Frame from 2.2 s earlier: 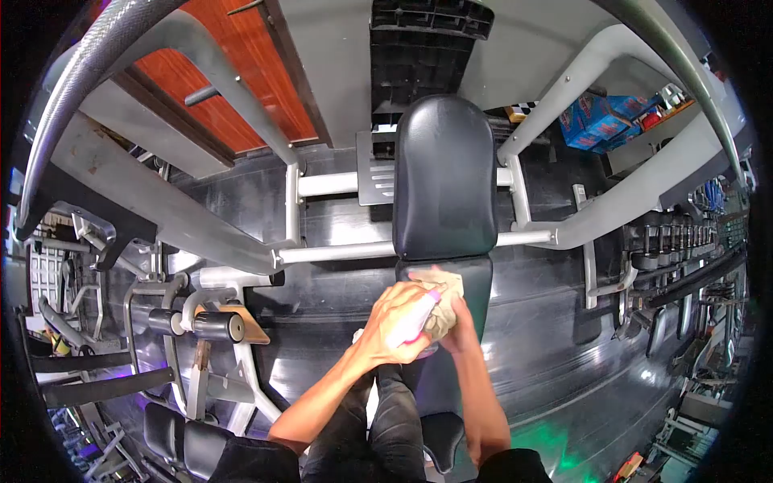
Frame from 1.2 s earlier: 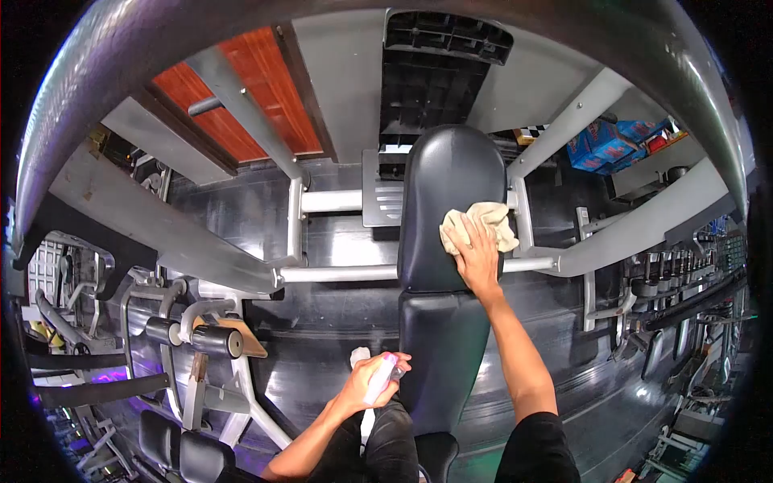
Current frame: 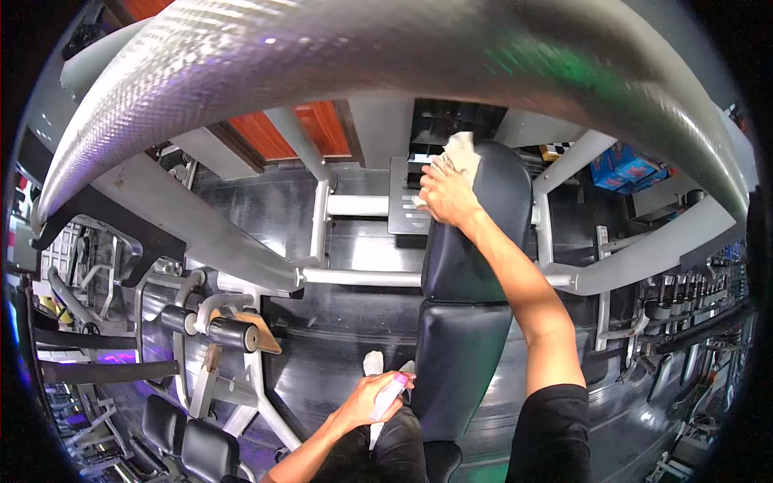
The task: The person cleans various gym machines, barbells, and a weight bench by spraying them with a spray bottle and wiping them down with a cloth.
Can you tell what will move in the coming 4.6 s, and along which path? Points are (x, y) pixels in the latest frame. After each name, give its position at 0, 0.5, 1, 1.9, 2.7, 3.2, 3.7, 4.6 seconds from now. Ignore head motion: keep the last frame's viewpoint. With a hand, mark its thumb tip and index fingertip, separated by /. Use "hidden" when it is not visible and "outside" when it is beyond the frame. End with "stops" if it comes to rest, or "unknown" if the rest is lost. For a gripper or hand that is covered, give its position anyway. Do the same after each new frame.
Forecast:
pink and white spray bottle: (390, 394) (385, 402) (385, 406) (397, 410) (400, 406) (395, 412) (390, 406) (359, 416)
beige cleaning cloth: (457, 159) (489, 145) (476, 232) (516, 241) (504, 282) (507, 187) (514, 199) (497, 167)
left hand: (395, 398)/(410, 378) (392, 406)/(404, 391) (395, 411)/(407, 393) (405, 414)/(418, 397) (410, 407)/(423, 394) (406, 414)/(416, 403) (400, 410)/(411, 400) (371, 417)/(377, 405)
right hand: (421, 209)/(426, 197) (462, 152)/(468, 143) (459, 256)/(448, 238) (517, 235)/(527, 218) (512, 272)/(528, 264) (522, 155)/(529, 144) (530, 171)/(526, 164) (499, 141)/(497, 124)

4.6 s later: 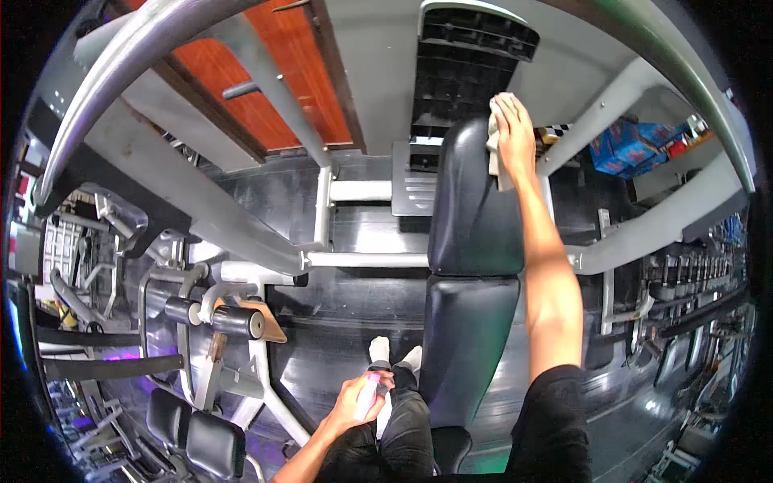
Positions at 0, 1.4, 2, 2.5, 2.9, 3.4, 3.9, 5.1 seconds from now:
pink and white spray bottle: (368, 394) (356, 390) (352, 390) (360, 385) (381, 387) (394, 394) (388, 399) (382, 381)
beige cleaning cloth: (499, 139) (444, 236) (448, 277) (517, 245) (481, 253) (460, 261) (474, 284) (448, 214)
left hand: (381, 394)/(387, 382) (368, 394)/(371, 375) (364, 392)/(366, 376) (371, 386)/(377, 369) (391, 389)/(399, 372) (405, 397)/(412, 385) (399, 402)/(405, 390) (394, 383)/(401, 368)
right hand: (499, 114)/(497, 98) (430, 246)/(419, 237) (442, 297)/(430, 294) (518, 245)/(518, 233) (472, 267)/(467, 252) (460, 268)/(460, 258) (482, 286)/(495, 273) (456, 231)/(450, 218)

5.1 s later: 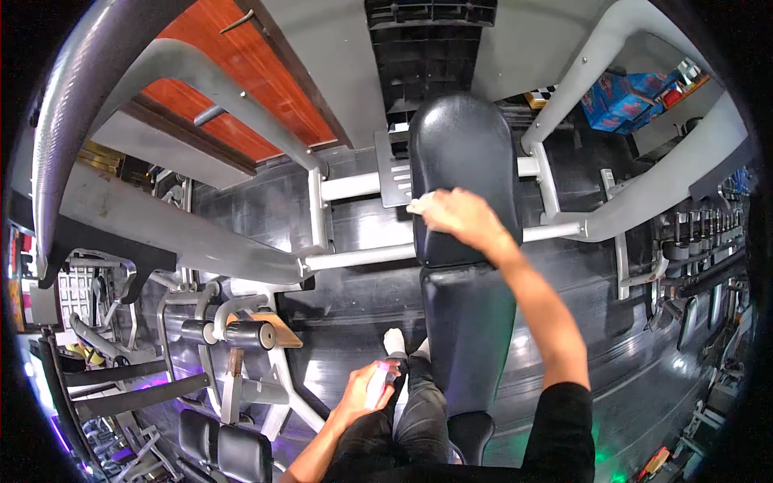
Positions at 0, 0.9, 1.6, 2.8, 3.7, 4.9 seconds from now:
pink and white spray bottle: (378, 383) (378, 387) (379, 390) (342, 395) (126, 295) (146, 391)
beige cleaning cloth: (425, 204) (464, 147) (452, 156) (425, 287) (274, 427) (104, 195)
left hand: (390, 384)/(395, 368) (390, 388)/(393, 373) (389, 392)/(395, 375) (354, 387)/(345, 366) (113, 264)/(98, 196) (156, 391)/(138, 366)
right hand: (436, 221)/(428, 209) (472, 159)/(463, 141) (474, 173)/(454, 154) (424, 296)/(417, 279) (288, 448)/(277, 426) (140, 229)/(88, 215)

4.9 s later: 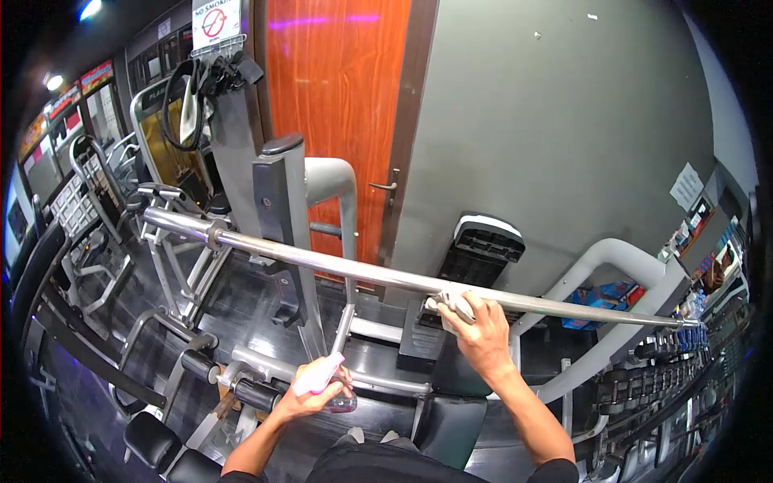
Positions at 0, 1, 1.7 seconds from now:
pink and white spray bottle: (329, 382) (351, 390) (372, 398)
beige cleaning cloth: (451, 307) (523, 312) (365, 262)
left hand: (341, 384)/(345, 365) (364, 388)/(363, 376) (388, 399)/(387, 387)
right hand: (455, 321)/(442, 307) (520, 322)/(512, 300) (358, 276)/(344, 253)

